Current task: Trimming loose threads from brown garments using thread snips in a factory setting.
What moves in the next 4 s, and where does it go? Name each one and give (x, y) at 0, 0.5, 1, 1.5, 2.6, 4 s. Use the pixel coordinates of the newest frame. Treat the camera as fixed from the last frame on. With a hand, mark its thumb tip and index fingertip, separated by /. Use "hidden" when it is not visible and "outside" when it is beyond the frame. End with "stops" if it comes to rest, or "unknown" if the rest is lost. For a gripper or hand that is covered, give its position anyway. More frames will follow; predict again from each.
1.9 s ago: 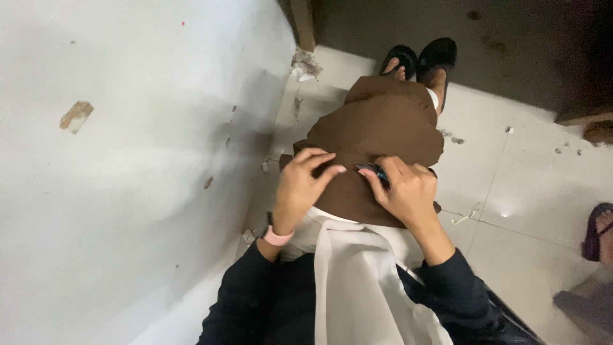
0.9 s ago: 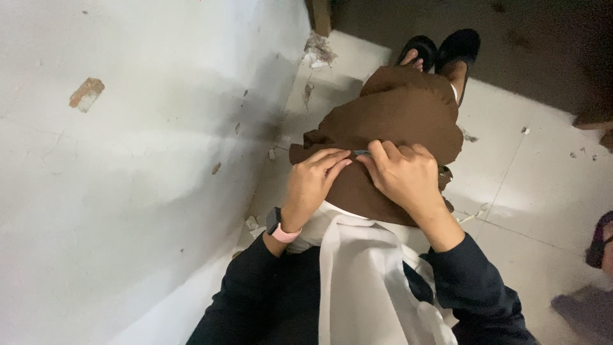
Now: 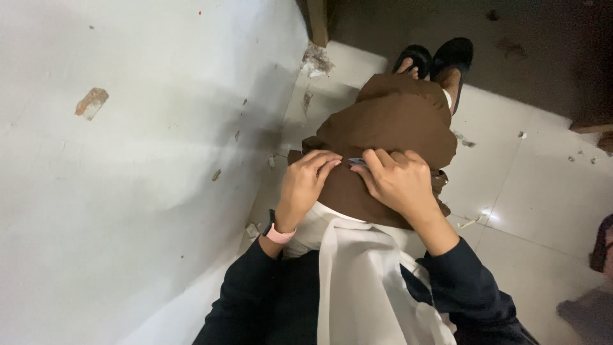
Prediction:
teal and black thread snips: (361, 162) (413, 178) (484, 234) (388, 199) (373, 197) (499, 220)
brown garment with white flowers: (381, 137) (377, 144) (381, 165) (382, 164) (378, 166) (387, 170)
left hand: (337, 160)/(338, 160) (312, 161)/(322, 147) (309, 201)/(309, 191) (342, 186)/(338, 185) (345, 187)/(341, 187) (320, 157)/(304, 171)
right hand: (360, 168)/(374, 164) (399, 191)/(422, 162) (458, 249)/(455, 227) (372, 204)/(382, 192) (362, 200)/(377, 193) (467, 224)/(460, 219)

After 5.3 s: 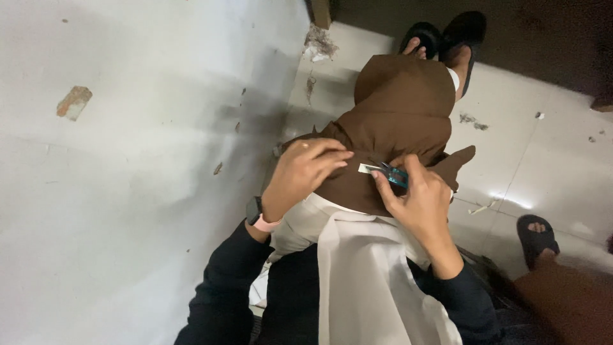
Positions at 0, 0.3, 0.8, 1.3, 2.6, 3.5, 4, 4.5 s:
teal and black thread snips: (392, 173) (386, 173) (383, 173) (453, 182) (438, 176) (442, 190) (434, 193) (425, 189)
left hand: (345, 162)/(349, 156) (361, 162)/(353, 158) (362, 159)/(356, 155) (386, 177)/(384, 160) (338, 209)/(314, 199) (399, 191)/(400, 183) (397, 187)/(403, 184) (395, 179)/(403, 177)
right hand: (374, 177)/(395, 168) (374, 175)/(394, 169) (371, 172)/(390, 169) (432, 183)/(435, 178) (411, 178)/(420, 149) (419, 191)/(439, 174) (420, 188)/(430, 182) (420, 188)/(428, 182)

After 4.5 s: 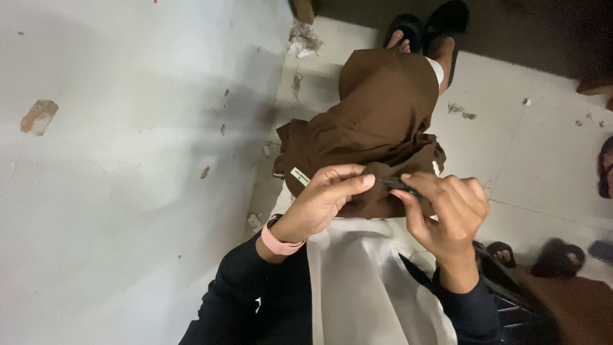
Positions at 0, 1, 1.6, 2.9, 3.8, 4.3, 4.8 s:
teal and black thread snips: (404, 187) (408, 215) (399, 226) (452, 131) (376, 100) (416, 106) (400, 120)
brown garment with white flowers: (371, 136) (367, 139) (368, 142) (368, 128) (356, 126) (368, 111) (366, 121)
left hand: (375, 178)/(383, 176) (361, 201)/(350, 215) (347, 217)/(338, 220) (295, 108)/(285, 89) (355, 81)/(357, 79) (383, 153)/(382, 136) (329, 160)/(345, 152)
right hand: (399, 187)/(406, 180) (392, 216)/(410, 208) (386, 229)/(405, 222) (427, 115)/(434, 107) (365, 100)/(387, 94) (406, 107)/(414, 96) (379, 125)/(382, 87)

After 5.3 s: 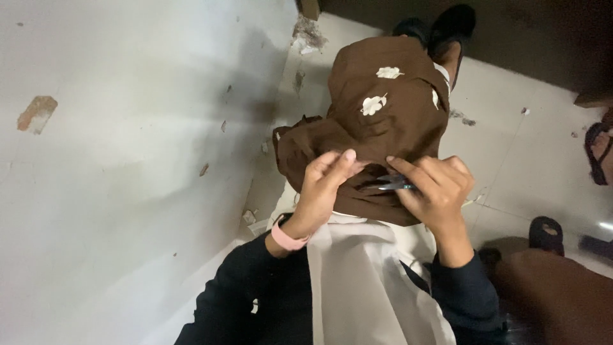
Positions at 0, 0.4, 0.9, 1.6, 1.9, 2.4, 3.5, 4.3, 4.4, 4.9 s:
teal and black thread snips: (400, 183) (393, 178) (387, 178) (459, 124) (451, 133) (428, 187) (399, 170) (460, 154) (450, 152) (416, 189)
left hand: (354, 152)/(359, 163) (354, 175)/(357, 188) (354, 174)/(358, 184) (344, 172)/(360, 159) (367, 165)/(376, 156) (373, 164)/(382, 160) (368, 164)/(387, 165) (367, 153)/(369, 145) (390, 176)/(389, 158) (383, 170)/(390, 162)
right hand: (396, 171)/(393, 163) (389, 182)/(396, 172) (390, 178)/(394, 173) (436, 116)/(435, 131) (418, 119)/(426, 123) (408, 172)/(397, 172) (404, 166)/(411, 164) (434, 138)/(450, 131) (428, 140)/(445, 131) (390, 175)/(397, 164)

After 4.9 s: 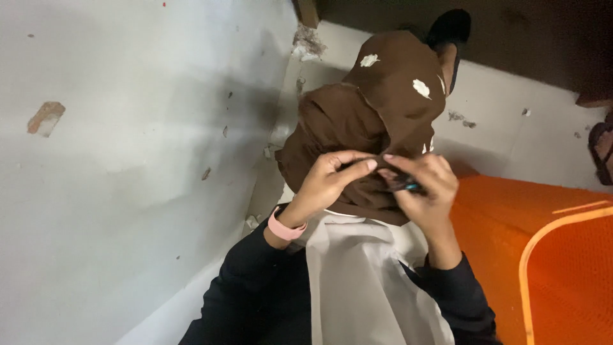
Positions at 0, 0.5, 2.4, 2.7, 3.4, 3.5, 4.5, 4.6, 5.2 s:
teal and black thread snips: (406, 184) (407, 175) hidden (579, 179) (491, 206) (509, 210) (389, 169) (373, 165) (371, 155)
brown garment with white flowers: (369, 125) (372, 127) (415, 148) (376, 154) (376, 157) (381, 161) (373, 124) stops
left hand: (373, 166)/(380, 159) (364, 167)/(378, 159) (339, 174)/(346, 162) (344, 192)/(344, 188) (296, 127)/(297, 124) (297, 127)/(297, 127) (286, 112)/(287, 115) (306, 124)/(307, 127) (314, 128)/(319, 136)
right hand: (381, 171)/(387, 160) (400, 176)/(408, 161) (602, 196)/(586, 204) (564, 158)/(574, 146) (487, 201)/(469, 191) (507, 198)/(491, 194) (369, 152)/(371, 148) (354, 154)/(358, 148) (350, 162)/(366, 143)

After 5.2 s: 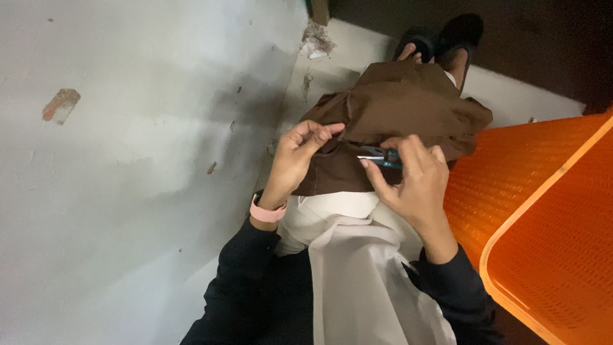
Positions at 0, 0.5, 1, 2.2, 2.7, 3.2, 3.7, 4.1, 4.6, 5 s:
teal and black thread snips: (384, 158) (359, 151) (371, 161) (356, 150) (379, 167) (395, 160) (401, 165) (394, 164) (399, 188) (459, 200)
brown garment with white flowers: (388, 125) (385, 123) (384, 128) (383, 126) (381, 127) (382, 132) (379, 132) (378, 137) (380, 139) (386, 163)
left hand: (328, 128)/(332, 137) (320, 128)/(319, 133) (350, 149)/(330, 122) (333, 144)/(324, 129) (351, 151)/(332, 122) (351, 154)/(339, 129) (365, 171)/(354, 151) (361, 179)/(359, 163) (336, 164)/(332, 162) (367, 226)/(344, 199)
right hand: (363, 165)/(380, 146) (353, 152)/(367, 148) (368, 161)/(368, 154) (361, 156)/(368, 152) (368, 158)/(358, 152) (380, 160)/(391, 153) (376, 164)/(395, 150) (388, 165)/(389, 154) (371, 174)/(378, 153) (419, 191)/(421, 195)

